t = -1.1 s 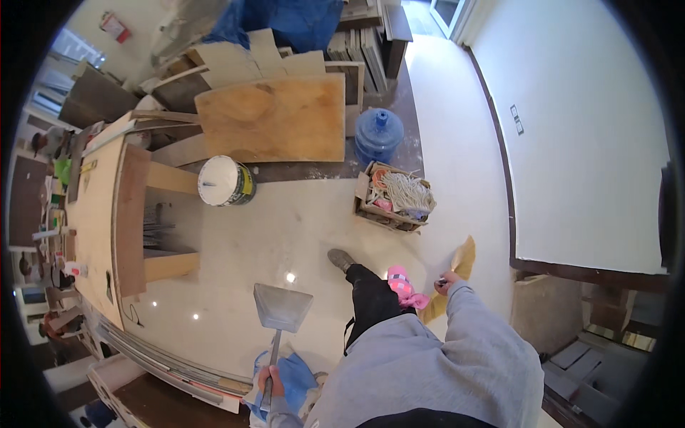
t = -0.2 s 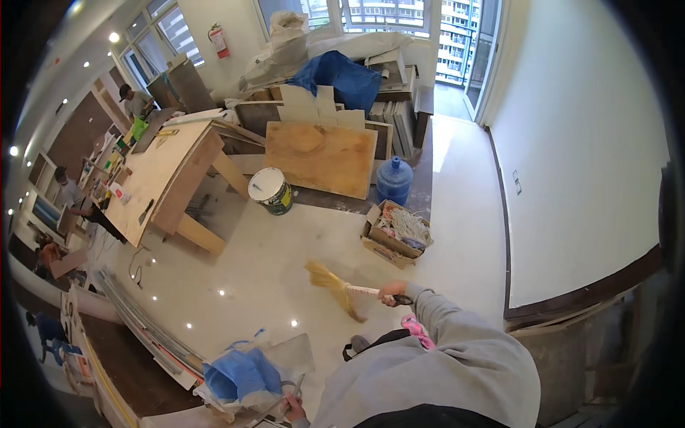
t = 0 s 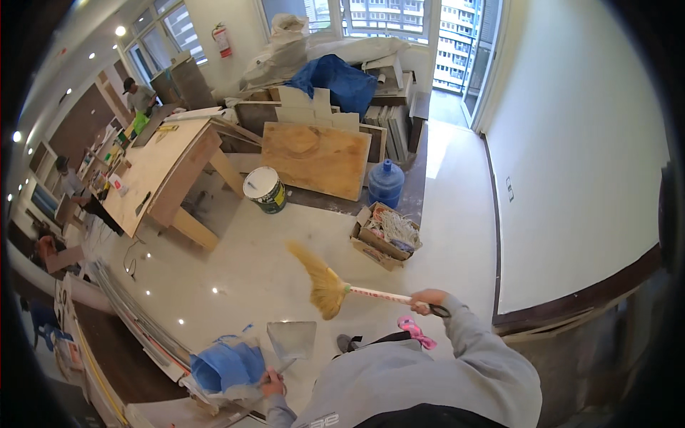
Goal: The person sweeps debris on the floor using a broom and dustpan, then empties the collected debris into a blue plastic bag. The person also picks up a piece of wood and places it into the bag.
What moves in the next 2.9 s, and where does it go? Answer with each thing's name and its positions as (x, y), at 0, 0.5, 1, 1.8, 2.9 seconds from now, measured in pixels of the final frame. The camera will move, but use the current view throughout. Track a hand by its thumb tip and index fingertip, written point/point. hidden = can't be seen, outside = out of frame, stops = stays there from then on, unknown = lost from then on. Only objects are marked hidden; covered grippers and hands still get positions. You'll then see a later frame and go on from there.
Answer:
straw broom: (334, 288) (459, 313) (482, 301) (456, 232) (443, 196)
metal dustpan with long handle: (291, 343) (306, 335) (315, 392) (315, 279) (338, 296)
left hand: (270, 367)/(276, 376) (293, 358)/(296, 364) (300, 392)/(298, 402) (299, 293)/(303, 304) (326, 314)/(335, 318)
right hand: (410, 303)/(410, 305) (500, 336)/(498, 336) (506, 322)/(506, 320) (497, 244)/(493, 246) (478, 186)/(478, 187)

